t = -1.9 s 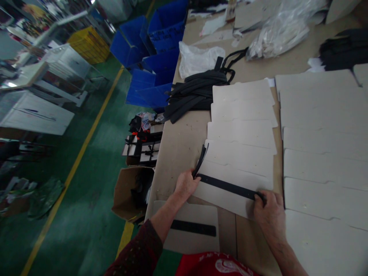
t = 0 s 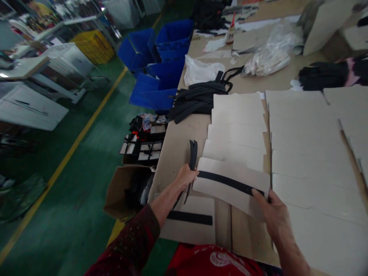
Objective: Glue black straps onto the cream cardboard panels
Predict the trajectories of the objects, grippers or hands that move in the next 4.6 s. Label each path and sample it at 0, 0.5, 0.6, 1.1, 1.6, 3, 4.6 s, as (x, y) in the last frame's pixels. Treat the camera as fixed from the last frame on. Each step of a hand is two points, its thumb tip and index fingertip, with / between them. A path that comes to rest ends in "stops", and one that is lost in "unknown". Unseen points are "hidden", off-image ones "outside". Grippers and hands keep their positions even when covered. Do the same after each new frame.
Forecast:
cream cardboard panel: (231, 186) (181, 221) (181, 220) (184, 218) (191, 202) stops
black strap: (230, 182) (182, 218) (181, 219) (182, 215) (193, 199) stops
black strap: hidden hidden hidden hidden hidden (227, 165) (232, 156)
bundle of black straps: (191, 169) (145, 209) (145, 215) (148, 214) (176, 200) (194, 163) (201, 150)
left hand: (197, 173)/(196, 173) (150, 214)/(149, 211) (152, 219)/(148, 215) (155, 217)/(153, 211) (180, 189)/(184, 198) (205, 164)/(201, 162) (211, 152)/(206, 155)
right hand: (254, 190)/(254, 190) (209, 217)/(210, 218) (209, 220)/(212, 219) (213, 213)/(215, 211) (219, 188)/(218, 195) (253, 169)/(253, 167) unknown

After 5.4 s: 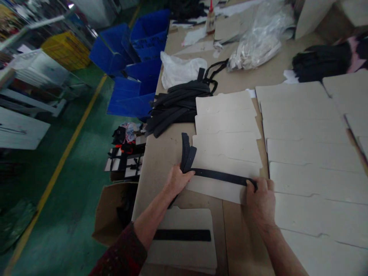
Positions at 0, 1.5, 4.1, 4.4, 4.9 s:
cream cardboard panel: (226, 146) (226, 146) (219, 166) (216, 181) (216, 181)
black strap: (223, 176) (223, 176) (179, 240) stops
bundle of black straps: (185, 166) (195, 167) hidden (171, 194) (193, 205)
right hand: (250, 181)/(251, 180) (246, 180)/(247, 179) (243, 179)/(248, 169) (235, 201)/(232, 196) (211, 192)/(210, 185)

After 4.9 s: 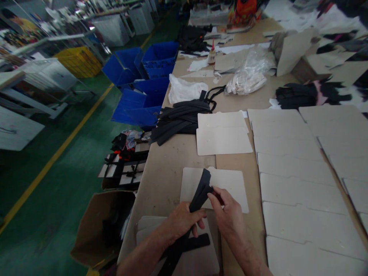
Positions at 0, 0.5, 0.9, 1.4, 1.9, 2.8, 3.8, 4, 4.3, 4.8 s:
black strap: hidden (209, 209) (213, 191) (214, 188) (214, 188) stops
bundle of black straps: (194, 207) (179, 205) (179, 189) (181, 187) (182, 186) (183, 189) (184, 179) (184, 179) (184, 180) (188, 182)
left hand: (207, 212)/(205, 223) (189, 217)/(188, 220) (187, 195)/(187, 197) (188, 191)/(188, 190) (188, 190)/(188, 189) (189, 192)/(190, 192) (188, 185)/(188, 183) (188, 185)/(188, 183) (187, 185)/(186, 181) (189, 184)/(189, 183)
right hand: (211, 195)/(210, 189) (238, 201)/(239, 196) (239, 189)/(240, 188) (237, 188)/(241, 185) (238, 188)/(241, 185) (238, 188)/(242, 185) (238, 188)/(240, 186) (238, 188)/(240, 186) (238, 188)/(240, 186) (235, 188)/(236, 187)

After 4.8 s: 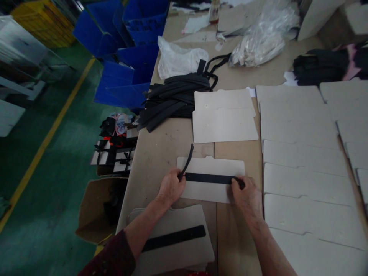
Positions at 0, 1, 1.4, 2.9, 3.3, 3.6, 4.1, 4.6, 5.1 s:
cream cardboard panel: (210, 179) (210, 185) (193, 203) (169, 234) stops
cream cardboard panel: (224, 125) (224, 125) (224, 125) (213, 165) (213, 173) stops
black strap: (211, 179) (210, 181) (193, 196) (172, 236) stops
black strap: hidden hidden hidden hidden hidden hidden hidden (208, 191) (212, 176)
bundle of black straps: (182, 174) (175, 174) (136, 197) hidden (171, 196) (186, 197) (193, 190) (178, 191) (175, 178)
left hand: (183, 176)/(183, 175) (178, 180)/(175, 175) (150, 203)/(152, 194) unknown
right hand: (234, 180)/(235, 178) (236, 183)/(244, 179) (228, 200)/(230, 200) (241, 182)/(241, 174) (223, 187)/(219, 186) (206, 182)/(202, 171) (211, 185)/(211, 172) (232, 182)/(235, 183) (240, 171)/(242, 168)

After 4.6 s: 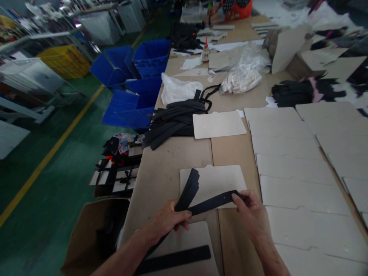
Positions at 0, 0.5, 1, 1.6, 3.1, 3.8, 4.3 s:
black strap: (210, 204) (213, 189) (213, 188) stops
bundle of black straps: (182, 205) (179, 193) (180, 192) (180, 191) (180, 184) (186, 186) (187, 183)
left hand: (194, 214)/(191, 214) (190, 198)/(188, 196) (192, 195)/(189, 192) (193, 193)/(189, 191) (186, 189)/(184, 188) (188, 186)/(189, 187) (191, 187)/(189, 187)
right hand: (232, 194)/(235, 196) (239, 184)/(241, 180) (239, 183)/(241, 179) (240, 183)/(241, 179) (239, 184)/(240, 180) (238, 185)/(237, 181) (232, 183)/(237, 181)

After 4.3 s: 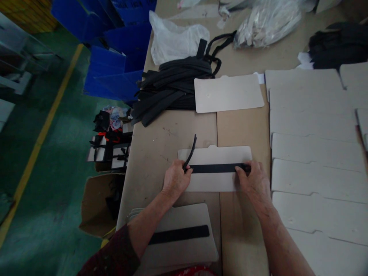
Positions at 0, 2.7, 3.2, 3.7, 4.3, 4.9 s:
cream cardboard panel: (228, 94) (226, 94) (222, 121) (219, 177) (222, 175) (222, 175)
black strap: (216, 169) hidden hidden hidden (172, 232) (172, 232)
bundle of black straps: (186, 165) (196, 104) (186, 127) (171, 174) (192, 193) (193, 190)
left hand: (190, 169)/(188, 169) (196, 109)/(196, 102) (191, 127)/(191, 126) (178, 180)/(183, 183) (205, 195)/(205, 198) (206, 206)/(204, 202)
right hand: (238, 167)/(243, 164) (252, 102)/(256, 99) (257, 132)/(253, 127) (246, 193)/(247, 183) (215, 186)/(210, 174) (222, 190)/(222, 196)

